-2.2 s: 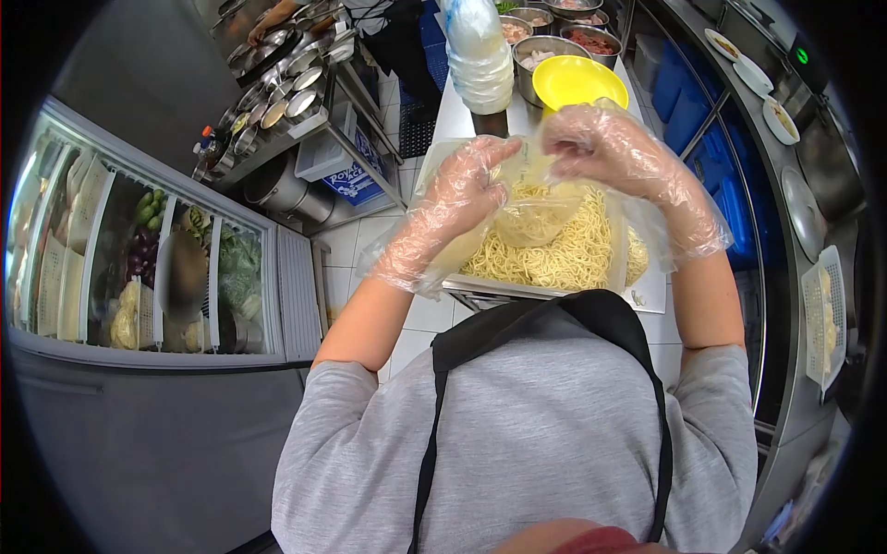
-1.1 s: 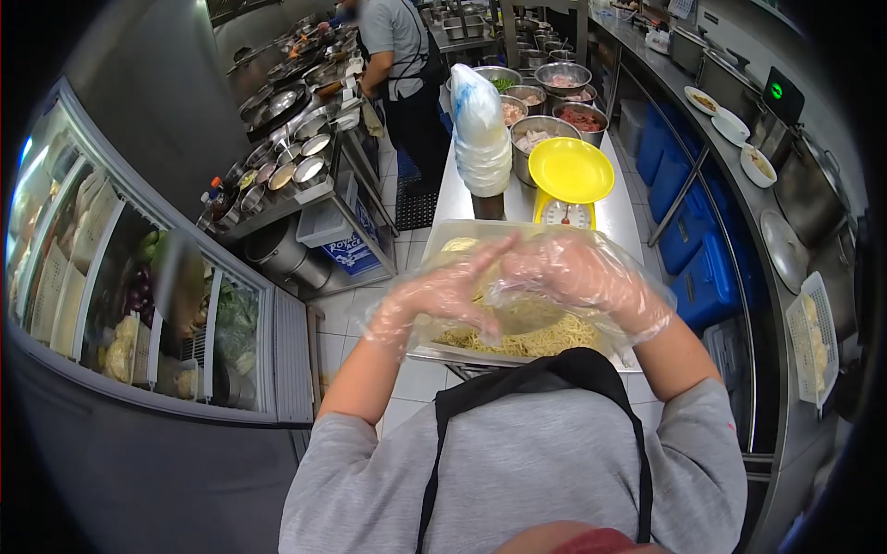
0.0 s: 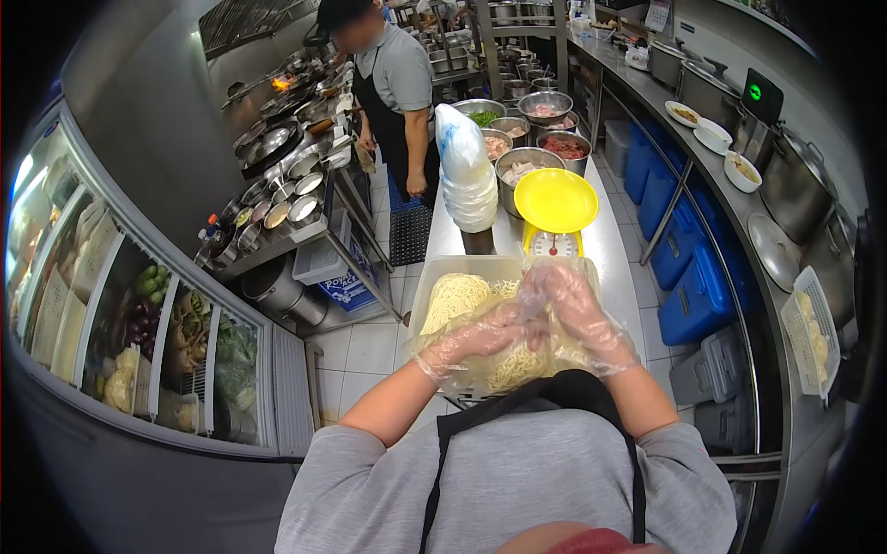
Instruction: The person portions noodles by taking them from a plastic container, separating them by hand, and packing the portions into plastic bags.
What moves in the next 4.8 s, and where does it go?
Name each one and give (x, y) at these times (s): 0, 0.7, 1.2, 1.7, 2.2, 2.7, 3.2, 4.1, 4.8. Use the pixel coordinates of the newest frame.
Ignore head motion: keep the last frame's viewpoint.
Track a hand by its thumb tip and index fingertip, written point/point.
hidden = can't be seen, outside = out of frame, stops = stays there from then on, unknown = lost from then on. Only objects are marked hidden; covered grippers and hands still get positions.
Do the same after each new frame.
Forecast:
clear plastic bag of noodles: (524, 353) (532, 356) (535, 357) (540, 355) (545, 349) (553, 321) (550, 280) (557, 333) (556, 256)
left hand: (543, 339)/(545, 325) (543, 335)/(551, 306) (546, 345)/(559, 319) (541, 344)/(552, 318) (557, 337)/(566, 318) (535, 304)/(534, 286) (518, 237)/(528, 237) (565, 322)/(567, 313) (514, 196)/(532, 211)
right hand: (542, 273)/(525, 277) (532, 303)/(526, 311) (544, 312)/(537, 314) (547, 324)/(541, 327) (559, 307)/(551, 303) (588, 284)/(583, 262) (564, 279)/(568, 249) (563, 335)/(576, 291) (545, 322)/(548, 300)

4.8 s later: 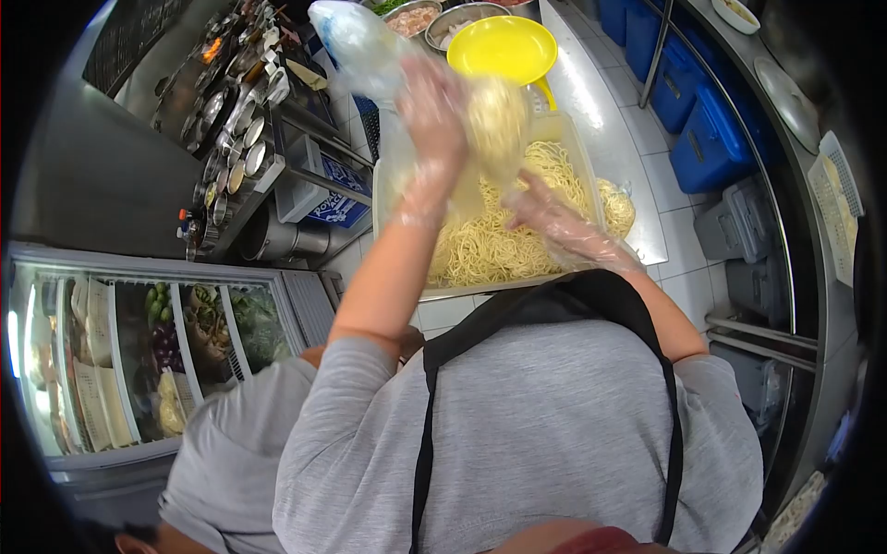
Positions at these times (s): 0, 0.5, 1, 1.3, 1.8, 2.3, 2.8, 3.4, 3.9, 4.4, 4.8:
clear plastic bag of noodles: (495, 122) (498, 52) (513, 54) (516, 52) (507, 171) (518, 238) (524, 230) (523, 235) (527, 229) (514, 215) (492, 222)
left hand: (407, 65)/(443, 75) outside/(493, 3) outside outside (502, 90)/(514, 117) (542, 219)/(537, 193) (518, 216)/(525, 193) (517, 211)/(532, 190) (528, 200)/(542, 199) (516, 164)/(521, 156) (486, 164)/(479, 161)
right hand: (507, 208)/(514, 174) (511, 251)/(509, 225) (511, 250)/(509, 225) (514, 249)/(512, 226) (548, 161)/(566, 114) (520, 162)/(509, 149) (535, 176)/(521, 159) (525, 196)/(510, 193) (685, 117)/(674, 111) unknown

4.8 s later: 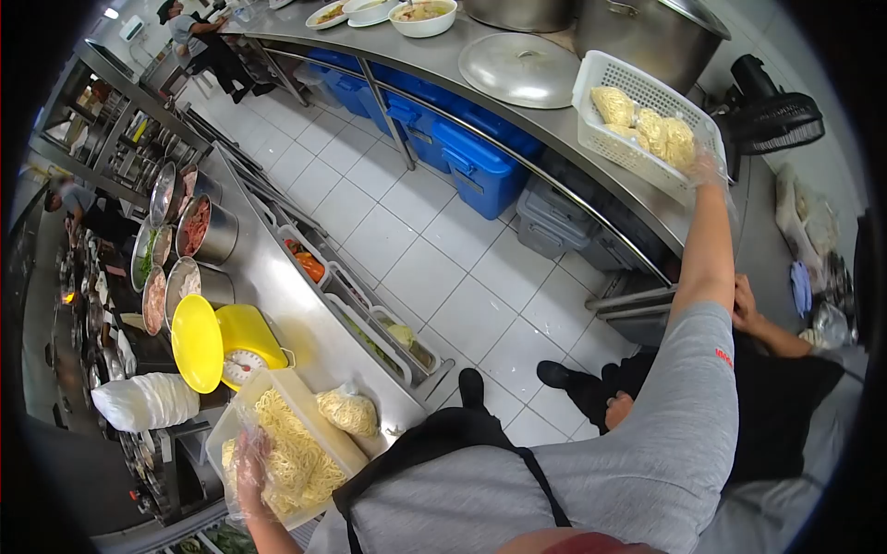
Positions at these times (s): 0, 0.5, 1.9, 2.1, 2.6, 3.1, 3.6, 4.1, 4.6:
clear plastic bag of noodles: (284, 468) (288, 470) (295, 470) stops
knotted bag of noodles: (678, 141) (691, 119) (183, 381) (182, 387) (318, 301) (692, 173) stops
knotted bag of noodles: hidden hidden hidden hidden hidden hidden (650, 131) (616, 102) (177, 361)
left hand: (250, 437)/(251, 426) (255, 441)/(252, 428) (278, 472)/(261, 449) (277, 472)/(262, 449) (273, 460)/(262, 440) (267, 463)/(258, 442) (266, 463)/(255, 443) (277, 465)/(261, 447) (278, 462)/(264, 445)
right hand: (684, 153)/(695, 143) (680, 135)/(704, 125) (194, 388)/(160, 346) (203, 400)/(164, 365) (353, 266)/(319, 244) (667, 128)/(672, 119) (635, 133)/(640, 124) (610, 77)/(613, 65) (170, 328)/(163, 321)

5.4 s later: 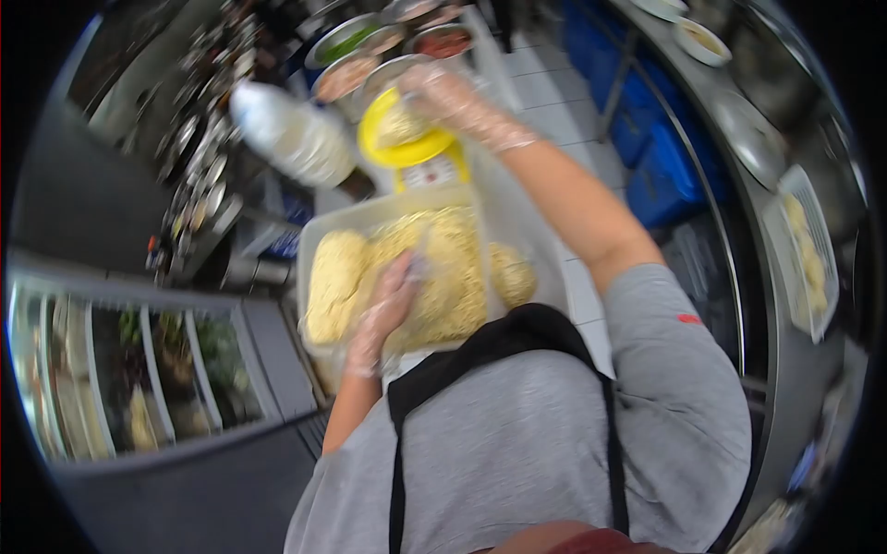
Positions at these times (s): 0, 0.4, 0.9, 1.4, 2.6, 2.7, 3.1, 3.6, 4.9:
clear plastic bag of noodles: (434, 288) (413, 293) (412, 298) (407, 298) (427, 295) (426, 294) (424, 295) (418, 293) (418, 332)
knotted bag of noodles: (403, 122) (719, 105) (810, 233) (810, 233) hidden hidden hidden hidden hidden
knotted bag of noodles: (817, 270) (817, 270) (817, 270) (814, 273) (370, 135) (367, 138) (359, 138) (601, 99) (801, 441)
left hand: (414, 277)/(410, 253) (388, 277)/(384, 252) (393, 256)/(396, 246) (393, 249)/(381, 243) (410, 278)/(411, 253) (410, 279)/(412, 253) (410, 280)/(412, 253) (406, 268)/(409, 249) (417, 281)/(427, 253)
right hand: (412, 100)/(404, 91) (731, 112)/(735, 105) (828, 258)/(836, 262) (808, 270)/(822, 274) (394, 127)/(389, 95) (392, 131)/(388, 96) (390, 134)/(384, 89) (594, 76)/(607, 77) (398, 337)/(405, 329)

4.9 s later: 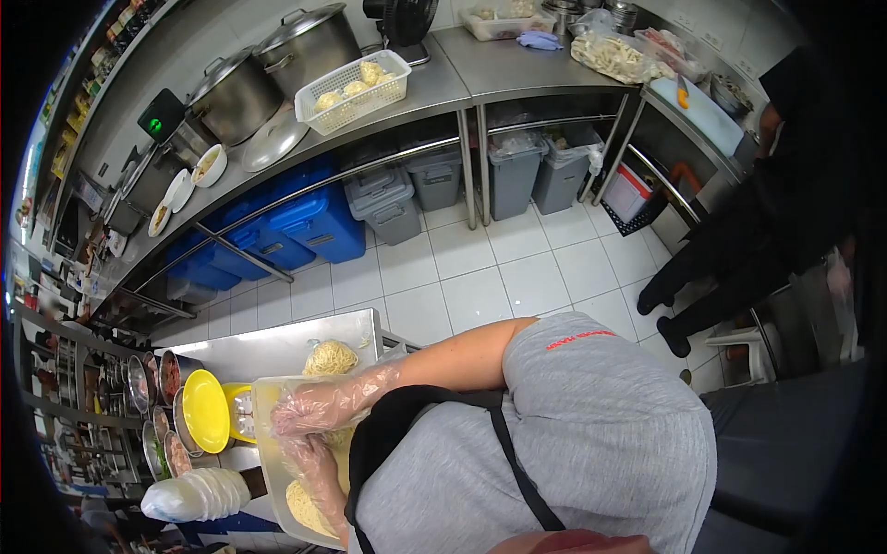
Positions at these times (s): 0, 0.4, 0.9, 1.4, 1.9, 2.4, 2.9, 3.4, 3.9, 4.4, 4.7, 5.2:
clear plastic bag of noodles: (333, 436) (336, 441) (331, 420) (275, 423) (296, 446) (315, 444) (279, 443) (276, 444) (289, 433) (298, 446) (298, 447) (310, 453)
left hand: (306, 434)/(287, 422) (311, 419)/(290, 406) (310, 403)/(293, 390) (234, 455)/(234, 446) (279, 432)/(256, 425) (308, 428)/(295, 425) (243, 464)/(255, 455) (241, 485)/(255, 471) (258, 448)/(264, 450) (272, 432)/(257, 429) (297, 434)/(287, 433) (277, 467)/(281, 462)
right hand: (283, 432)/(295, 433) (269, 414)/(281, 417) (272, 414)/(276, 419) (273, 430)/(252, 388) (263, 461)/(236, 449) (257, 431)/(266, 441) (271, 435)/(256, 413) (283, 451)/(251, 419) (295, 446)/(271, 425) (262, 459)/(249, 457) (248, 430)/(257, 440) (264, 414)/(262, 399)

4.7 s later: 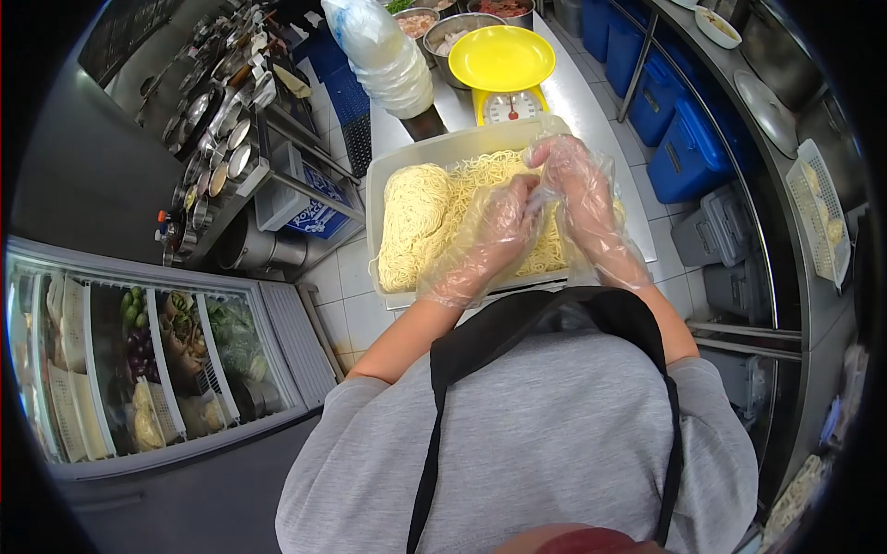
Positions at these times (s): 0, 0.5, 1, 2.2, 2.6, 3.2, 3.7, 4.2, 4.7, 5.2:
clear plastic bag of noodles: (529, 215) (505, 212) (533, 192) (541, 233) (515, 148) (522, 245) (535, 234) (526, 241) stops
left hand: (538, 205)/(532, 187) (477, 171)/(481, 172) (496, 154)/(491, 149) (540, 219)/(538, 201) (475, 142)/(489, 141) (502, 200)/(499, 206) (526, 214)/(511, 209) (513, 216)/(512, 207) (507, 204)/(508, 196) (510, 203)/(507, 199)
right hand: (554, 156)/(535, 163) (556, 160)/(560, 147) (514, 213)/(538, 157) (587, 214)/(587, 203) (504, 179)/(489, 181) (519, 202)/(521, 205) (543, 180)/(531, 193) (521, 222)/(522, 210) (517, 214)/(526, 207) (514, 208)/(526, 208)

